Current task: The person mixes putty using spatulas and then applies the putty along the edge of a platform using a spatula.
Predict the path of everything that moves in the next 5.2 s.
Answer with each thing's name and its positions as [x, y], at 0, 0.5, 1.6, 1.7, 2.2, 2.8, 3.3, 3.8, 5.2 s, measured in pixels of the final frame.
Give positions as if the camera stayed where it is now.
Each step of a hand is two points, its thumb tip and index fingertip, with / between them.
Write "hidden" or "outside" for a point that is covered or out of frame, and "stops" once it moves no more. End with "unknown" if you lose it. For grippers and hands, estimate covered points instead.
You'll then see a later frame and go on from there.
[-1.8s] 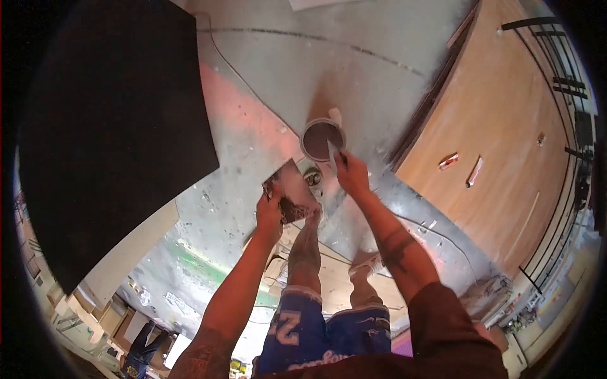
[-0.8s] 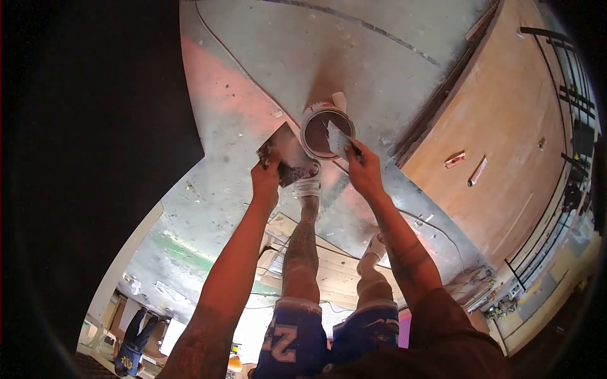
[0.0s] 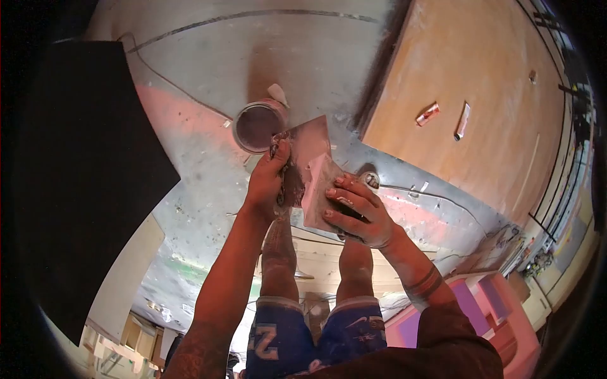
large metal spatula with crusted handle: [303, 156] [403, 169] [426, 168] [426, 168] [424, 170] [427, 167] [424, 160] [452, 168] outside
small metal spatula: [327, 194] [420, 177] [419, 121] [419, 122] [416, 123] [409, 124] [418, 129] [493, 179] outside
small red and white hardener tube: [428, 114] [428, 114] [429, 107] [427, 105] [415, 103] [412, 103] [412, 108] stops
left hand: [281, 140]/[299, 140] [395, 149]/[401, 148] [418, 150]/[421, 149] [417, 150]/[422, 150] [417, 151]/[419, 149] [420, 149]/[423, 148] [417, 142]/[421, 141] [452, 148]/[448, 149] outside
right hand: [335, 220]/[327, 207] [420, 198]/[417, 183] [427, 115]/[422, 116] [425, 115]/[420, 115] [420, 117]/[414, 118] [417, 118]/[411, 117] [427, 123]/[420, 118] [492, 196]/[496, 181] outside

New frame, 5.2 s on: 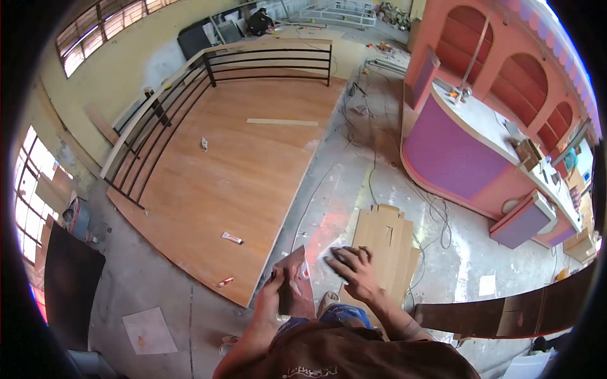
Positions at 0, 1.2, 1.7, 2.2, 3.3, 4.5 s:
large metal spatula with crusted handle: [295, 282] [371, 91] [394, 86] [385, 68] [361, 50] [367, 47]
small metal spatula: [337, 258] [395, 97] [403, 86] [392, 76] [369, 39] [377, 44]
left hand: [281, 266]/[292, 263] [362, 86]/[361, 93] [387, 76]/[393, 82] [379, 61]/[384, 65] [353, 47]/[357, 48] [360, 44]/[363, 45]
right hand: [345, 274]/[328, 255] [401, 97]/[397, 94] [402, 79]/[400, 86] [391, 72]/[390, 76] [376, 37]/[373, 37] [382, 49]/[375, 43]

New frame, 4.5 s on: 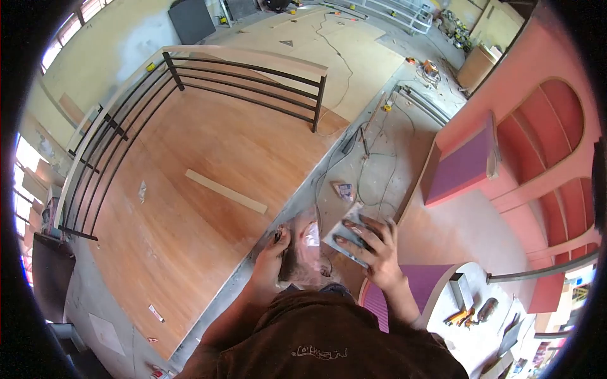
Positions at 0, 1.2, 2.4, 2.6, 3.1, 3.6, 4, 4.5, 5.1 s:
large metal spatula with crusted handle: [303, 248] [303, 233] [288, 244] [300, 245] [308, 251] [290, 228] [324, 260] [302, 243] [304, 251]
small metal spatula: [349, 236] [340, 248] [329, 251] [333, 231] [354, 240] [362, 250] [366, 236] [364, 239] [356, 242]
left hand: [287, 227]/[301, 228] [292, 230]/[298, 232] [272, 226]/[279, 229] [280, 226]/[295, 219] [301, 225]/[318, 220] [267, 216]/[278, 219] [318, 244]/[320, 242] [288, 230]/[292, 232] [288, 230]/[303, 230]
right hand: [352, 260]/[338, 241] [347, 245]/[345, 244] [339, 266]/[311, 256] [338, 258]/[322, 240] [347, 259]/[342, 247] [380, 245]/[378, 235] [380, 237]/[374, 226] [374, 258]/[354, 241] [358, 261]/[347, 248]

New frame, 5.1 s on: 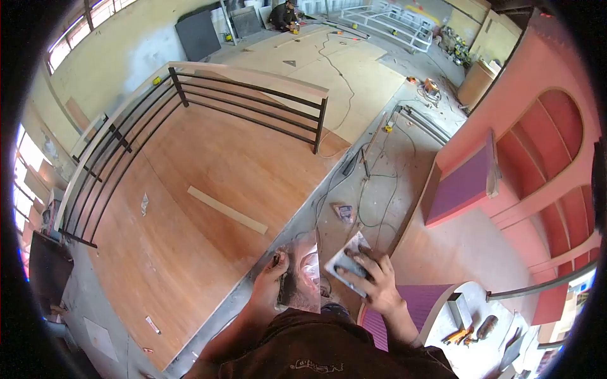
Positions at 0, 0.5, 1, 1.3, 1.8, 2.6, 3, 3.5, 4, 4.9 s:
large metal spatula with crusted handle: [300, 272] [307, 276] [297, 251] [328, 283] [305, 272] [312, 280] [312, 277] [306, 261] [308, 282] [300, 271]
small metal spatula: [351, 264] [330, 280] [348, 279] [371, 256] [357, 265] [339, 264] [343, 260] [346, 279] [338, 278] [326, 273]
left hand: [285, 252]/[299, 252] [302, 253]/[320, 251] [278, 246]/[283, 250] [320, 269]/[320, 267] [289, 253]/[295, 256] [297, 260]/[310, 256] [293, 256]/[303, 253] [291, 258]/[292, 255] [300, 255]/[313, 253] [285, 253]/[294, 250]
right hand: [352, 283]/[341, 270] [328, 299]/[319, 297] [359, 276]/[355, 273] [385, 260]/[376, 258] [368, 282]/[346, 269] [333, 293]/[327, 285] [347, 270]/[337, 255] [348, 275]/[346, 272] [352, 295]/[329, 292] [343, 299]/[317, 288]

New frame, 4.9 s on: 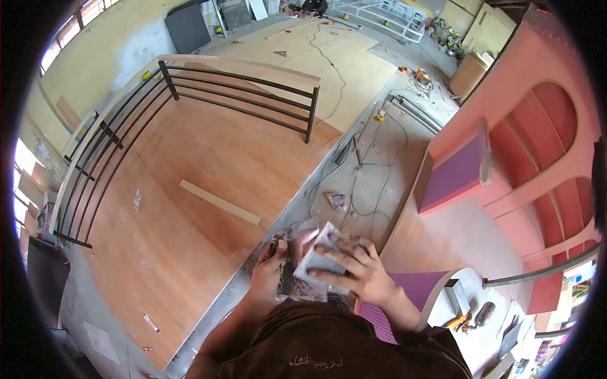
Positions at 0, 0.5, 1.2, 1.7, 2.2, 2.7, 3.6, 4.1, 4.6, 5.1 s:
large metal spatula with crusted handle: [297, 258] [308, 263] [326, 269] [303, 251] [295, 252] [307, 264] [322, 269] [300, 261] [296, 258] [304, 262]
small metal spatula: [324, 259] [351, 237] [368, 236] [361, 246] [341, 259] [338, 265] [374, 237] [352, 255] [333, 254] [337, 267]
left hand: [281, 240]/[290, 237] [292, 240]/[303, 236] [319, 254]/[318, 255] [285, 235]/[292, 240] [278, 234]/[284, 237] [294, 239]/[306, 236] [313, 257]/[312, 260] [280, 240]/[291, 245] [278, 237]/[288, 239] [285, 243]/[297, 240]
right hand: [342, 285]/[316, 274] [353, 257]/[348, 238] [380, 240]/[373, 238] [370, 263]/[350, 249] [350, 280]/[329, 267] [337, 281]/[328, 277] [383, 241]/[377, 236] [364, 267]/[342, 254] [346, 279]/[319, 263] [336, 284]/[325, 269]

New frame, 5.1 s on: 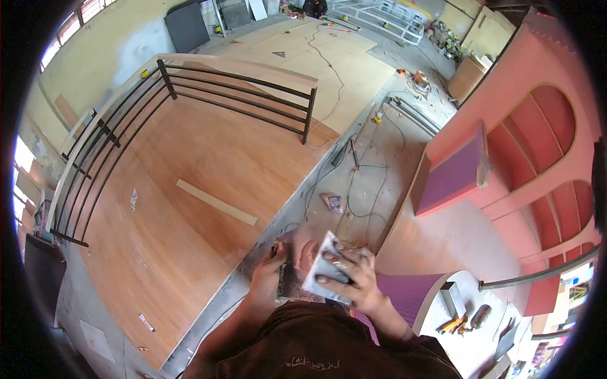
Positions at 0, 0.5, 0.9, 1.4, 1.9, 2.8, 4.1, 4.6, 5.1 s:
large metal spatula with crusted handle: [299, 263] [315, 267] [299, 244] [301, 241] [332, 277] [270, 221] [320, 252] [291, 238] [295, 239]
small metal spatula: [331, 269] [340, 251] [369, 237] [340, 249] [370, 232] [355, 248] [365, 215] [342, 231] [327, 238]
left hand: [280, 245]/[292, 242] [298, 241]/[310, 238] [268, 229]/[281, 226] [276, 236]/[279, 233] [319, 254]/[334, 257] [241, 207]/[252, 202] [309, 240]/[308, 228] [272, 224]/[278, 223] [273, 222]/[284, 223]
right hand: [331, 287]/[319, 271] [327, 277]/[334, 266] [391, 245]/[382, 230] [354, 258]/[345, 244] [385, 213]/[369, 228] [368, 242]/[358, 239] [369, 246]/[373, 225] [354, 252]/[336, 235] [335, 265]/[317, 246]

